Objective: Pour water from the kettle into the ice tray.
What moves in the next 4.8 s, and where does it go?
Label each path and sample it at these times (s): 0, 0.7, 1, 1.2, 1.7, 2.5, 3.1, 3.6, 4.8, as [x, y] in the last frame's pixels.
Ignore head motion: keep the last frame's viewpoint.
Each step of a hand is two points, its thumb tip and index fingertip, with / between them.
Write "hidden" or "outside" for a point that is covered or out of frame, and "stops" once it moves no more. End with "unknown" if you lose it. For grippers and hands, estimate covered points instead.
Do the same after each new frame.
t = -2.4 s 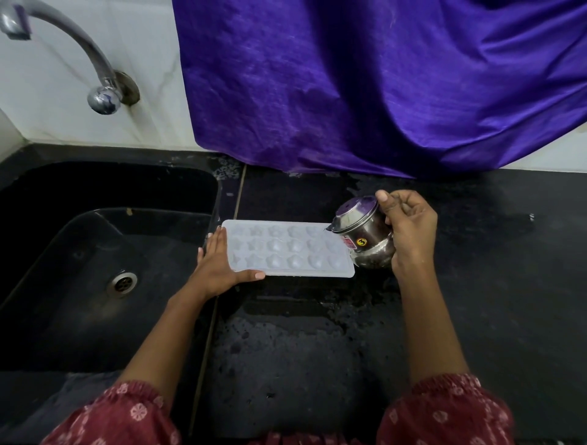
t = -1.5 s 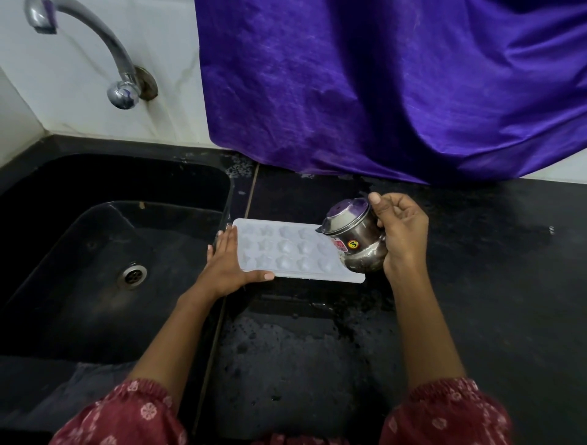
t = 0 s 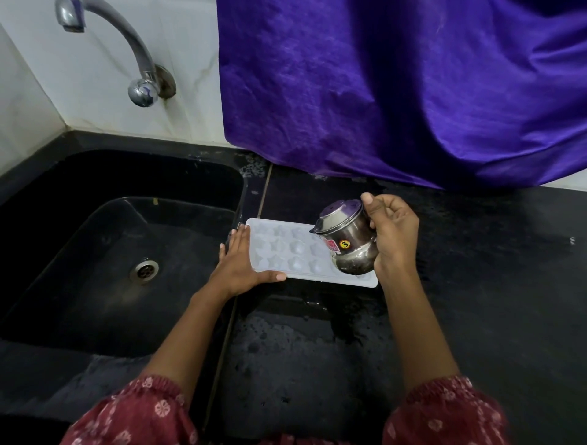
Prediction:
small steel kettle: [347, 237] [344, 233] [339, 235] [333, 234] [319, 233] [316, 231] [294, 229] [295, 228] [410, 272]
right hand: [362, 192]/[369, 204] [353, 187]/[364, 197] [357, 192]/[363, 204] [351, 191]/[357, 203] [324, 190]/[334, 199] [331, 187]/[338, 200] [300, 186]/[310, 195] [302, 183]/[312, 193] [424, 231]/[435, 243]

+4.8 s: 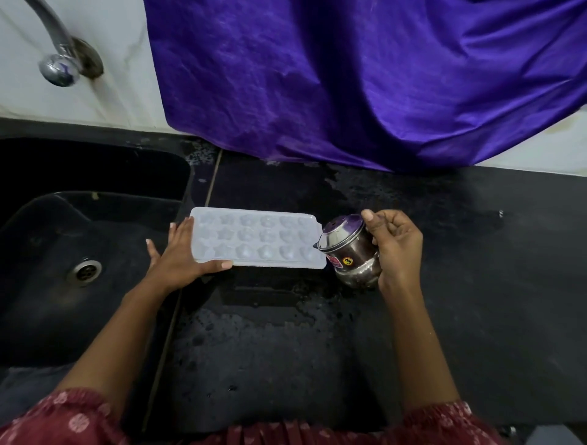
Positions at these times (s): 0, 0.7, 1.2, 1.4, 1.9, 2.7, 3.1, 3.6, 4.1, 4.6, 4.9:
small steel kettle: [350, 250] [354, 250] [339, 244] [336, 244] [335, 241] [324, 236] [312, 238] [312, 233] [311, 235] [294, 229] [288, 228]
right hand: [362, 209]/[372, 220] [370, 209]/[378, 219] [357, 202]/[364, 212] [348, 202]/[357, 211] [345, 198]/[357, 208] [342, 192]/[349, 204] [322, 193]/[332, 204] [319, 185]/[331, 195] [321, 188]/[331, 198] [306, 181]/[314, 193] [294, 180]/[304, 189]

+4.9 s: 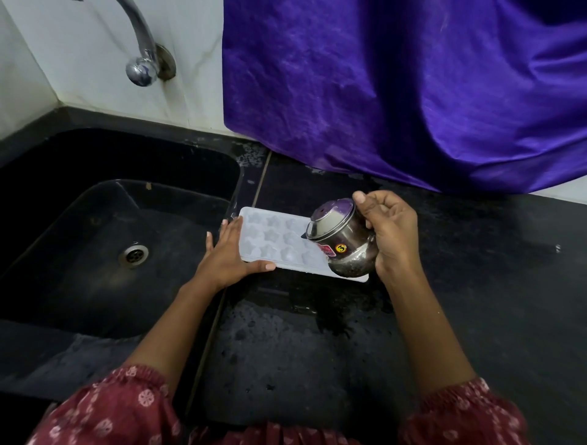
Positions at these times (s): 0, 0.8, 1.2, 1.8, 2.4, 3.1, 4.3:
small steel kettle: [342, 238] [341, 234] [333, 234] [316, 228] [313, 228] [289, 224] [302, 224]
left hand: [274, 264]/[241, 212] [275, 263]/[240, 212] [274, 263]/[240, 212] [275, 263]/[239, 213] [275, 263]/[239, 213] [272, 261]/[239, 213] [291, 251]/[275, 201]
right hand: [354, 192]/[363, 202] [353, 186]/[363, 197] [347, 188]/[355, 200] [321, 181]/[332, 191] [322, 181]/[331, 190] [292, 177]/[304, 187] [333, 186]/[332, 200]

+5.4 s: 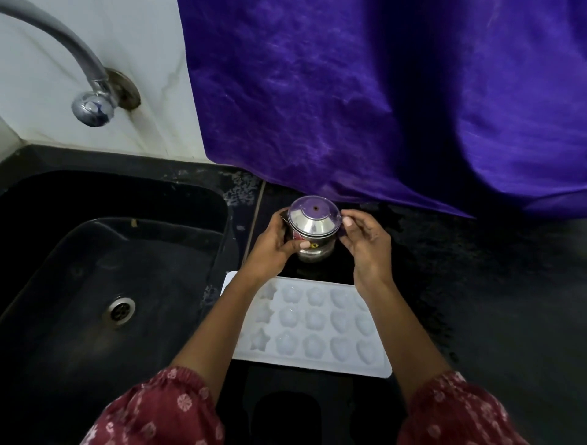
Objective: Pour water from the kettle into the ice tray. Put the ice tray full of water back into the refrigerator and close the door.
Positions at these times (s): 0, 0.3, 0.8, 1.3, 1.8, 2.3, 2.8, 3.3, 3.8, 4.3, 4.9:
white ice tray: [305, 323] [305, 323] [301, 323] [301, 316] [287, 343] outside outside outside hidden hidden hidden
left hand: [306, 246]/[297, 211] [306, 244]/[276, 203] [286, 365]/[227, 277] [273, 355]/[221, 287] [256, 397]/[187, 319] outside outside unknown
right hand: [344, 221]/[340, 211] [346, 224]/[367, 205] [329, 383]/[384, 289] [324, 369]/[371, 298] [318, 405]/[360, 314] outside/[270, 396] outside outside unknown

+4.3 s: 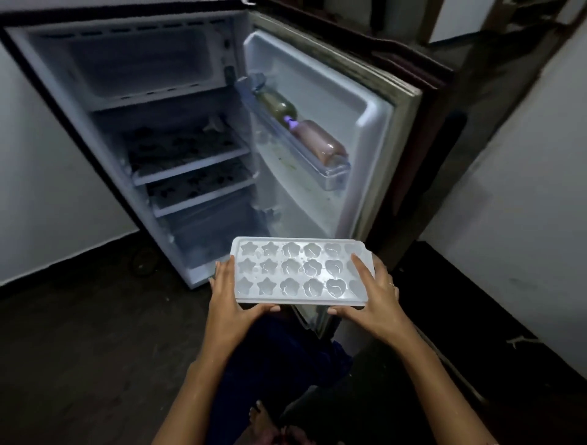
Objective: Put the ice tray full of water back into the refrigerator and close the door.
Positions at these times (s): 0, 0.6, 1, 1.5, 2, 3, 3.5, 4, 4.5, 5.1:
white ice tray: [301, 271] [207, 212] [188, 161] [178, 124] [166, 89] [160, 76] [155, 74] stops
left hand: [279, 301]/[233, 247] [191, 240]/[138, 205] [172, 185]/[123, 158] [167, 145]/[128, 121] [156, 107]/[125, 80] [144, 86]/[116, 72] [140, 89]/[114, 68] [156, 120]/[130, 94] [198, 146]/[171, 117] [310, 147]/[291, 114]
right hand: [324, 311]/[350, 250] [232, 237]/[246, 189] [212, 178]/[220, 145] [201, 140]/[204, 104] [190, 105]/[193, 74] [179, 79]/[184, 56] [180, 86]/[183, 65] [182, 113]/[184, 92] [225, 127]/[229, 102] [418, 59]/[435, 45]

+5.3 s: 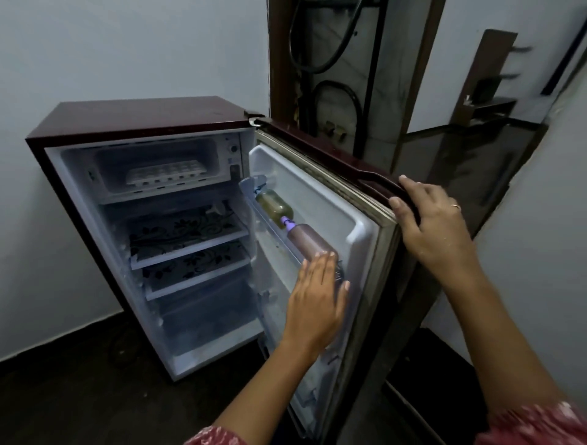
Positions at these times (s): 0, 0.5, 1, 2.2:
maroon refrigerator door: [316, 261] [297, 296] [222, 280] [174, 201]
left hand: [348, 280]/[334, 249] [362, 311]/[275, 265] [205, 282]/[126, 270] [84, 196]/[56, 178]
right hand: [394, 201]/[401, 176] [335, 232]/[323, 200] [204, 235]/[170, 204] [102, 171]/[58, 139]

